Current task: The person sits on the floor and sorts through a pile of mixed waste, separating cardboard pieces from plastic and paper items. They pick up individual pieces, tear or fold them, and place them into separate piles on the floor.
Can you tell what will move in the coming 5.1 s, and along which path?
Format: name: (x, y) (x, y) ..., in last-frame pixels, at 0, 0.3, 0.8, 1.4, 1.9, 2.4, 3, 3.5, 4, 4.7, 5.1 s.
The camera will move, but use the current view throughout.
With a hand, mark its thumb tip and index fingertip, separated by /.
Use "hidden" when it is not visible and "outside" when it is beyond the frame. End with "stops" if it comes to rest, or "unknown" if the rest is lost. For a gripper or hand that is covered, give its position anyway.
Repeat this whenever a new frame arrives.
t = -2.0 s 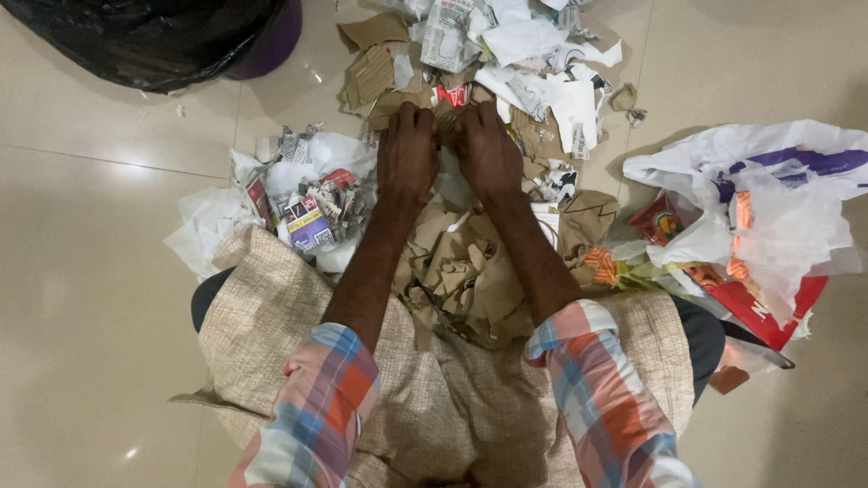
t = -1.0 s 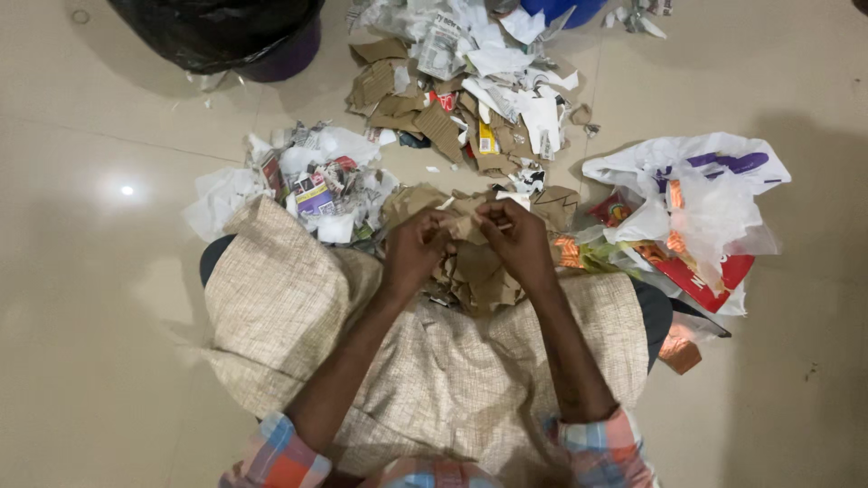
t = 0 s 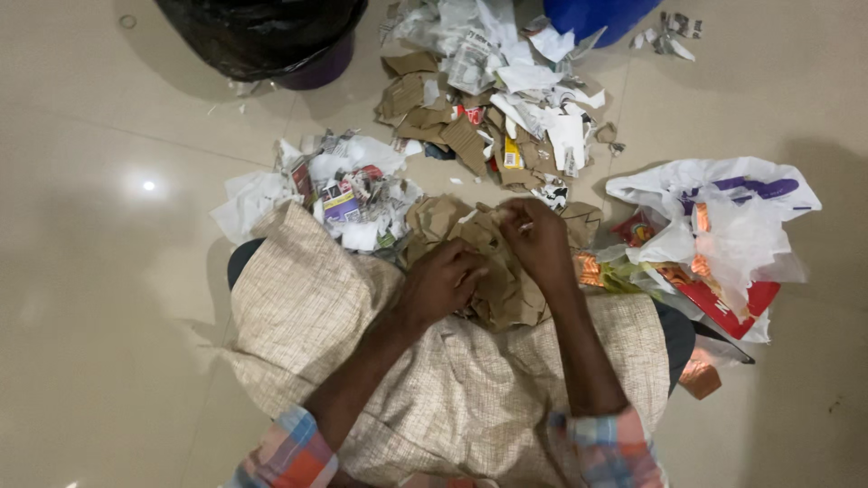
corrugated cardboard strip: (464, 142) (464, 142) (471, 143) (465, 202) (490, 262) (484, 274) (499, 266) (499, 266) (499, 266) (499, 266) hidden
pointed tan cardboard piece: hidden hidden hidden hidden hidden hidden (540, 152) (538, 145) (542, 138) (538, 197) (495, 255)
left hand: (479, 272)/(481, 261) (466, 237)/(462, 231) (457, 225)/(453, 206) (447, 207)/(443, 183) (474, 267)/(477, 245) (468, 274)/(475, 265) (473, 270)/(478, 257) (471, 264)/(474, 251) stops
right hand: (502, 223)/(505, 205) (479, 172)/(487, 150) (473, 161)/(476, 143) (474, 209)/(479, 190) (505, 267)/(508, 255) (500, 281)/(502, 269) (528, 205)/(534, 193) (515, 170)/(522, 146) (555, 140)/(558, 133) (559, 210)/(563, 194) (512, 269)/(512, 252)

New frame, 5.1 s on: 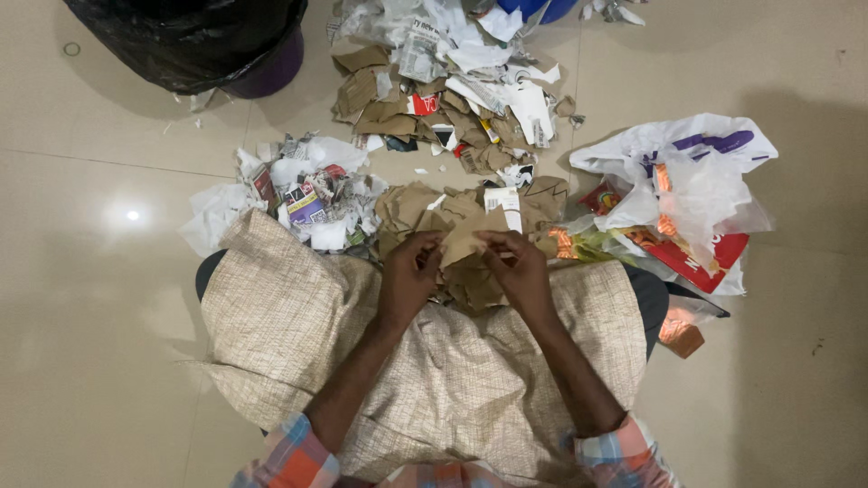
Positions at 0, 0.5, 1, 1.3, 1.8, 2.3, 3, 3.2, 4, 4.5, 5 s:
small torn cardboard bit: hidden hidden hidden hidden (451, 137) (484, 209) (458, 264) stops
creased brown cardboard piece: (355, 94) (355, 94) (355, 94) (355, 94) (355, 94) (355, 94) (355, 94) (355, 94) (355, 94) (368, 101) (374, 100)
left hand: (443, 250)/(443, 235) (448, 273)/(454, 260) (450, 270)/(455, 256) (449, 269)/(452, 258) (447, 267)/(451, 255) (437, 263)/(437, 242) (452, 273)/(450, 267) (452, 272)/(450, 267) (368, 128)/(357, 99) (369, 126)/(362, 98) (368, 111)/(368, 103)
right hand: (480, 251)/(478, 234) (475, 278)/(471, 265) (467, 168)/(473, 144) (449, 152)/(448, 122) (453, 144)/(453, 134) (485, 208)/(485, 199) (469, 272)/(465, 261) (469, 271)/(466, 259) (488, 251)/(489, 240) (491, 245)/(491, 233) (490, 245)/(491, 235)

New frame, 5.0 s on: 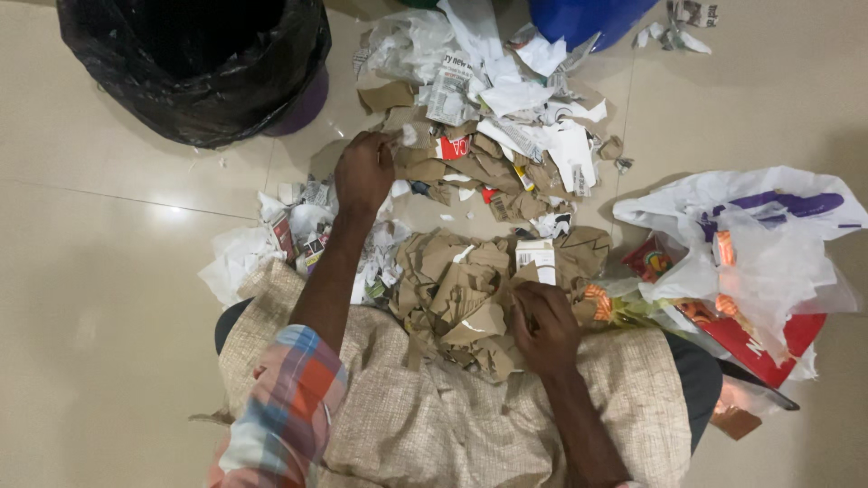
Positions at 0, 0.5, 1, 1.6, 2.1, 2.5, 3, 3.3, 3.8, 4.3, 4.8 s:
creased brown cardboard piece: (392, 138) (395, 145) (407, 150) (458, 223) (473, 291) (469, 309) (492, 302) stops
cardboard piece with white torn edge: hidden hidden hidden (386, 140) (386, 140) (386, 140) (386, 140) (386, 140) (395, 133) (389, 122) (421, 144)
left hand: (385, 150)/(386, 140) (396, 169)/(382, 136) (399, 155)/(394, 143) (438, 236)/(428, 201) (451, 313)/(448, 279) (461, 318)/(466, 304) (411, 225)/(410, 214) (396, 181)/(387, 164) (388, 164)/(370, 136) (393, 145)/(382, 112) (396, 170)/(397, 149)
right hand: (514, 301)/(515, 292) (512, 301)/(513, 291) (516, 300)/(517, 289) (519, 293)/(524, 271) (490, 302)/(499, 273) (479, 321)/(476, 309) (478, 327)/(480, 315) (484, 326)/(485, 316) (489, 323)/(489, 313) (493, 320)/(493, 310) (500, 307)/(500, 298)

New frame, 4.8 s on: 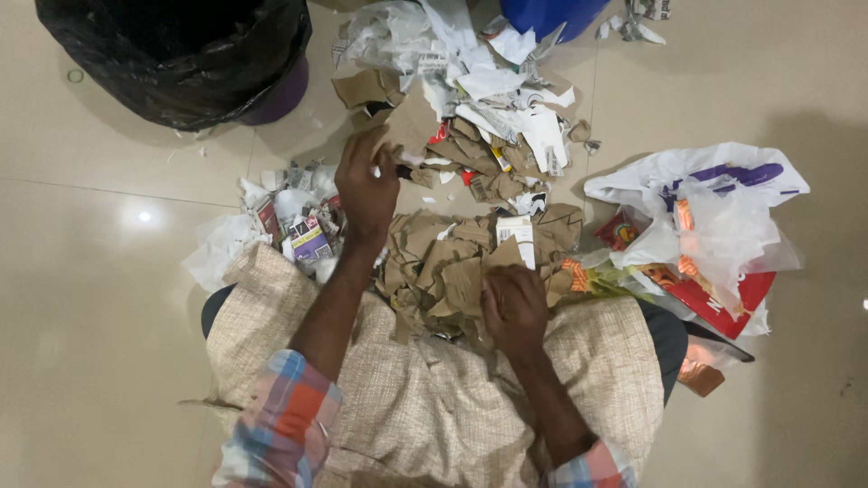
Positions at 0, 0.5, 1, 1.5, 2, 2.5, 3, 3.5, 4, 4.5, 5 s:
cardboard piece with white torn edge: (411, 121) (463, 198) (465, 284) (461, 291) (467, 298) (483, 305) (483, 305) (483, 305) (483, 305) hidden hidden
flat brown cardboard fragment: hidden (380, 126) (380, 126) (380, 126) (380, 126) (380, 126) (372, 142) (452, 213) (479, 266) (477, 293) (464, 274)
left hand: (384, 149)/(385, 128) (420, 224)/(411, 198) (434, 291)/(433, 281) (437, 306)/(437, 288) (435, 313)/(440, 299) (436, 320)/(441, 301) (429, 313)/(436, 298) (442, 315)/(448, 302) (446, 316)/(454, 297) stops
right hand: (487, 283)/(488, 274) (491, 223)/(522, 187) (477, 284)/(492, 253) (473, 302)/(472, 290) (452, 255)/(454, 243) (377, 142)/(373, 102) (387, 135)/(380, 117) (464, 215)/(465, 205) (489, 277)/(494, 266) (479, 281)/(486, 260) (426, 172)/(431, 148)

